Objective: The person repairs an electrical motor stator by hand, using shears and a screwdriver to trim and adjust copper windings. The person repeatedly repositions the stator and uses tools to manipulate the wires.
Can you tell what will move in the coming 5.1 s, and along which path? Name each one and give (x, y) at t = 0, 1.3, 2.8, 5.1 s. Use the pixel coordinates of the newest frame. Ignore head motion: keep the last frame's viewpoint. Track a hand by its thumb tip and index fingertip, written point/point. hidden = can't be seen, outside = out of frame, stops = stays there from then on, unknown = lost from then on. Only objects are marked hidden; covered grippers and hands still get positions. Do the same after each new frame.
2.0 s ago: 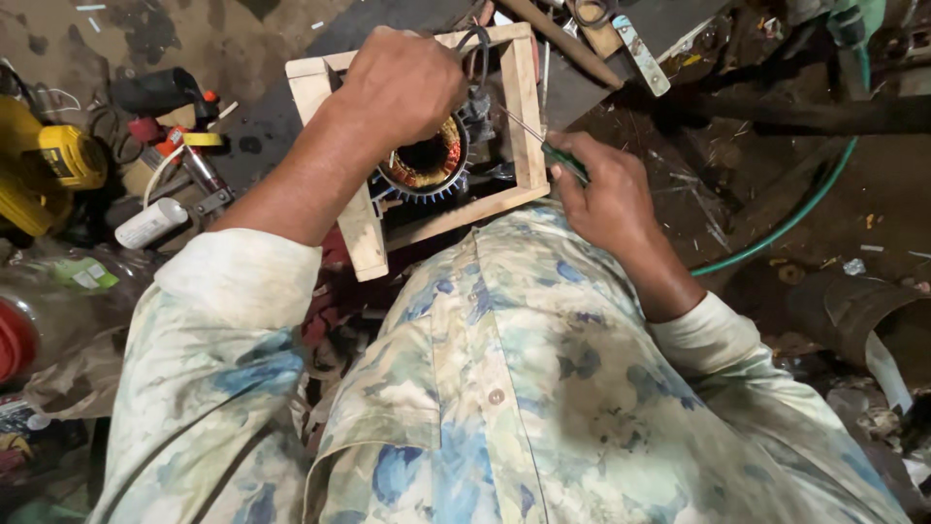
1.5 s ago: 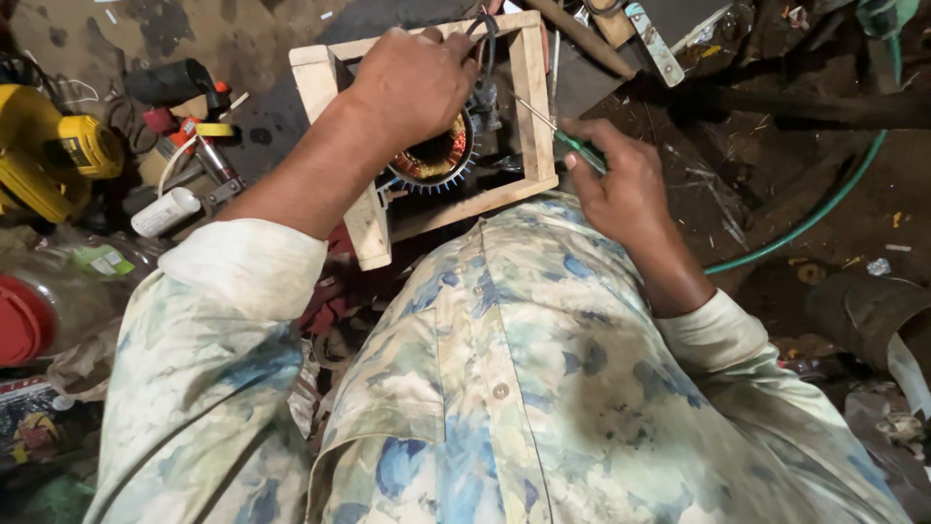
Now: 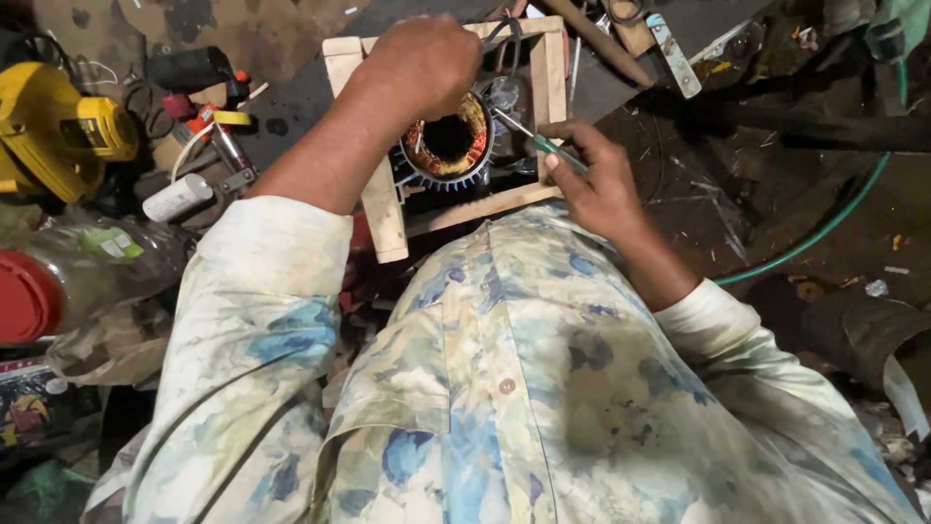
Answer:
green-handled screwdriver: (538, 141) (559, 128) (560, 122) (573, 35)
wooden frame stand: (448, 134) (448, 134) (448, 134) (448, 110)
left hand: (448, 77)/(452, 74) (442, 98)/(447, 92) (440, 82)/(468, 76) (401, 10)/outside
right hand: (548, 156)/(543, 134) (575, 145)/(568, 130) (574, 137)/(568, 119) (491, 94)/(492, 79)

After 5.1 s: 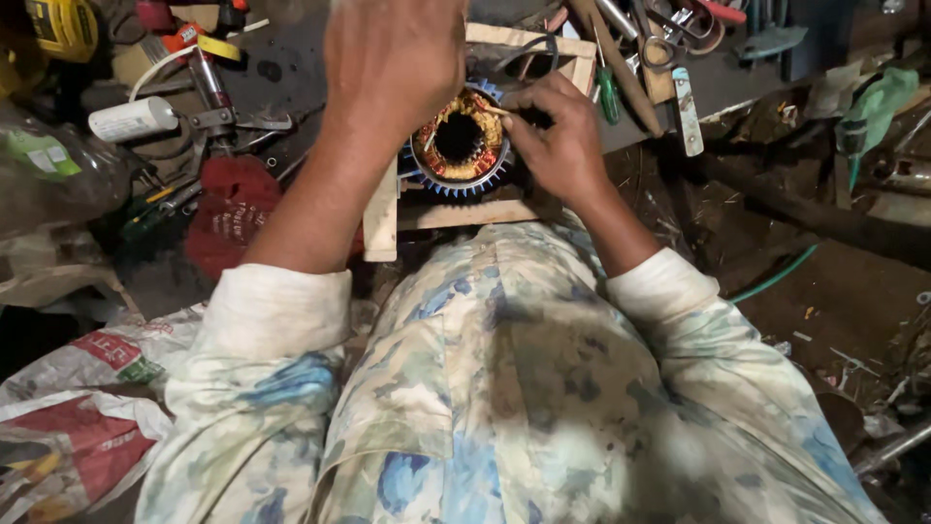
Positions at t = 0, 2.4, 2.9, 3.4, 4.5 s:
blue motor stator with copper windings: (460, 143) (456, 133) (464, 130) (457, 134) (469, 112)
wooden frame stand: (468, 131) hidden hidden (464, 116) (461, 102)
right hand: (510, 117)/(514, 103) (511, 110)/(513, 83) (522, 111)/(527, 107) (545, 95)/(548, 88) (556, 54)/(555, 42)

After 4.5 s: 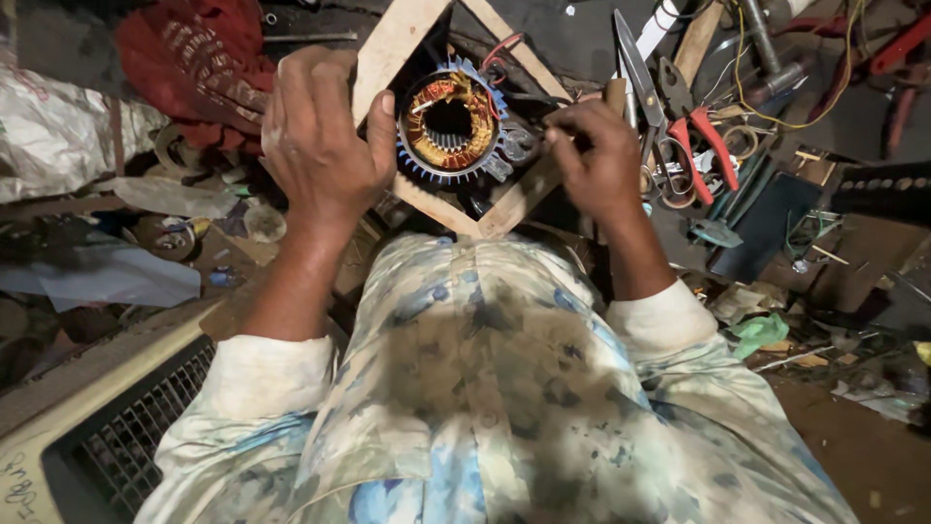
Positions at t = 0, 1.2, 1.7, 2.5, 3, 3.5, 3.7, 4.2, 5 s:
left hand: (385, 93)/(348, 67) (389, 92)/(355, 57) (412, 119)/(387, 88) (500, 129)/(502, 109) (502, 156)/(500, 142) (507, 158)/(503, 145) stops
right hand: (553, 132)/(558, 122) (550, 125)/(560, 122) (554, 125)/(551, 105) (555, 136)/(554, 116) (548, 144)/(555, 134) (545, 142)/(556, 134) (546, 140)/(556, 134) (549, 147)/(564, 139) (532, 148)/(531, 141)

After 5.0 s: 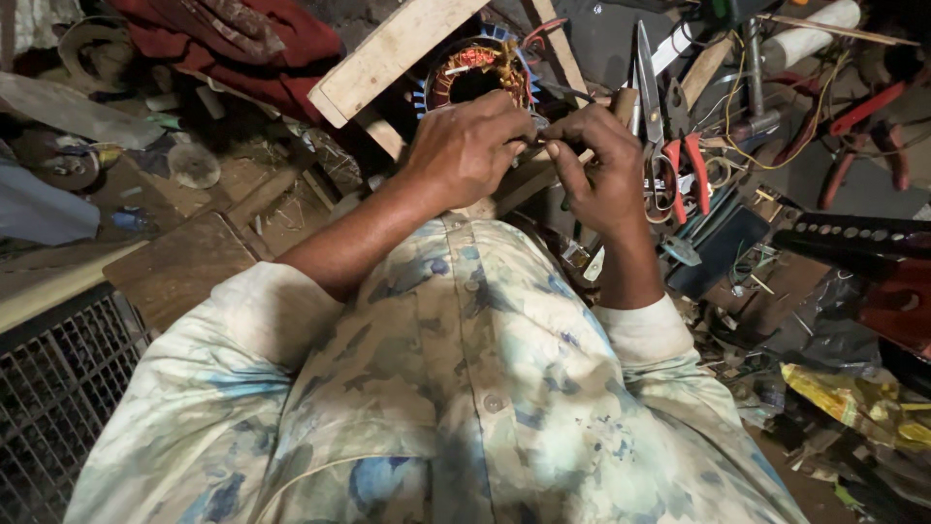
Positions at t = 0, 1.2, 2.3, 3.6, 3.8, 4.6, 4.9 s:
blue motor stator with copper windings: (474, 84) (490, 95) (489, 61) (496, 91) stops
left hand: (516, 149)/(525, 133) (488, 129)/(504, 105) (482, 105)/(492, 82) (481, 104)/(491, 87) (480, 104)/(488, 89) (499, 97)/(493, 88) (497, 99)/(492, 88)
right hand: (551, 142)/(553, 135) (534, 158)/(546, 144) (526, 85)/(536, 81) (535, 122)/(531, 107) (528, 116)/(528, 103) (620, 147)/(643, 139) (568, 174)/(596, 172)

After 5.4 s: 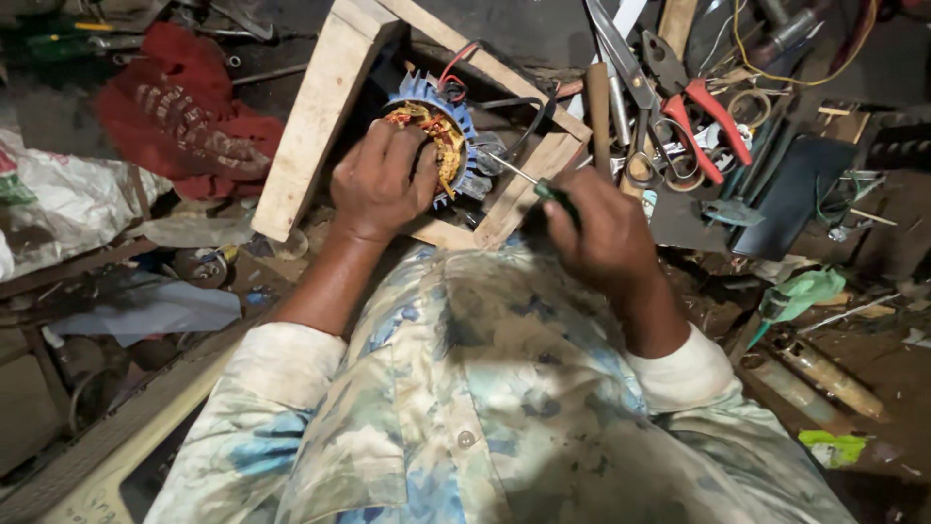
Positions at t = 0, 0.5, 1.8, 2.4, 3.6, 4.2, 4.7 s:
green-handled screwdriver: (538, 186) (508, 169) hidden hidden (477, 171) (523, 141) (509, 146)
blue motor stator with copper windings: (428, 137) (427, 137) (422, 133) (419, 128) (410, 134) (410, 116) (414, 111)
wooden frame stand: (416, 124) (414, 125) (405, 124) (394, 122) (388, 118) (403, 97) (414, 97)
left hand: (430, 143)/(422, 133) (431, 145)/(421, 134) (423, 148)/(418, 139) (419, 151)/(414, 139) (414, 167)/(410, 139) (453, 186)/(464, 157) (439, 199)/(451, 169)
right hand: (555, 203)/(558, 185) (525, 194)/(509, 166) (472, 206)/(464, 164) (429, 223)/(454, 191) (495, 199)/(488, 168) (542, 162)/(537, 140) (521, 164)/(514, 134)

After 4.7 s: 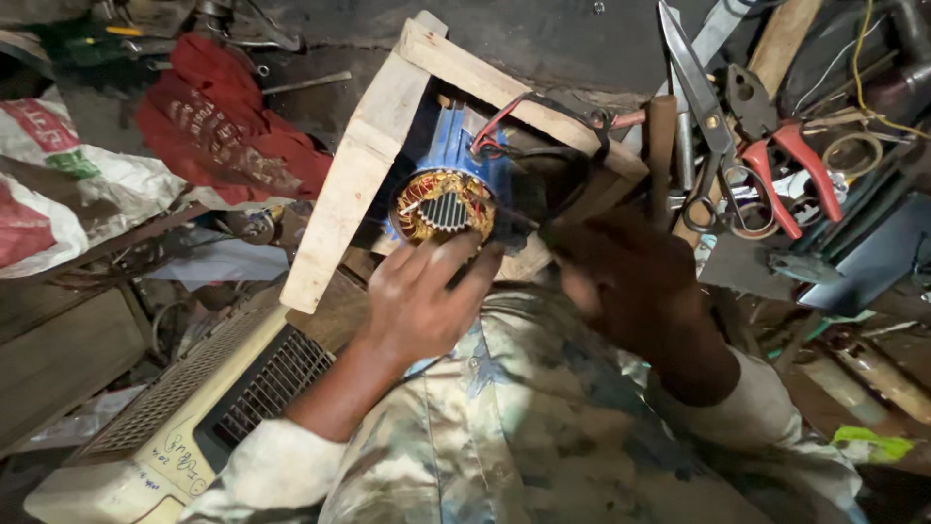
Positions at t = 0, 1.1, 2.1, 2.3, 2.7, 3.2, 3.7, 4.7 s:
green-handled screwdriver: (553, 233) (539, 221) (539, 221) (563, 225) (571, 246) (566, 253) (548, 243) (534, 232)
left hand: (474, 281)/(488, 252) (388, 221)/(318, 178) (393, 240)/(336, 209) (470, 286)/(457, 249) (498, 273)/(480, 209) (495, 269)/(498, 216) (477, 264)/(471, 224) (446, 234)/(425, 193)
right hand: (565, 252)/(560, 228) (556, 247)/(536, 211) (558, 244)/(548, 207) (577, 252)/(569, 217) (587, 271)/(585, 243) (575, 271)/(572, 246) (571, 271)/(564, 247) (563, 259)/(550, 238)

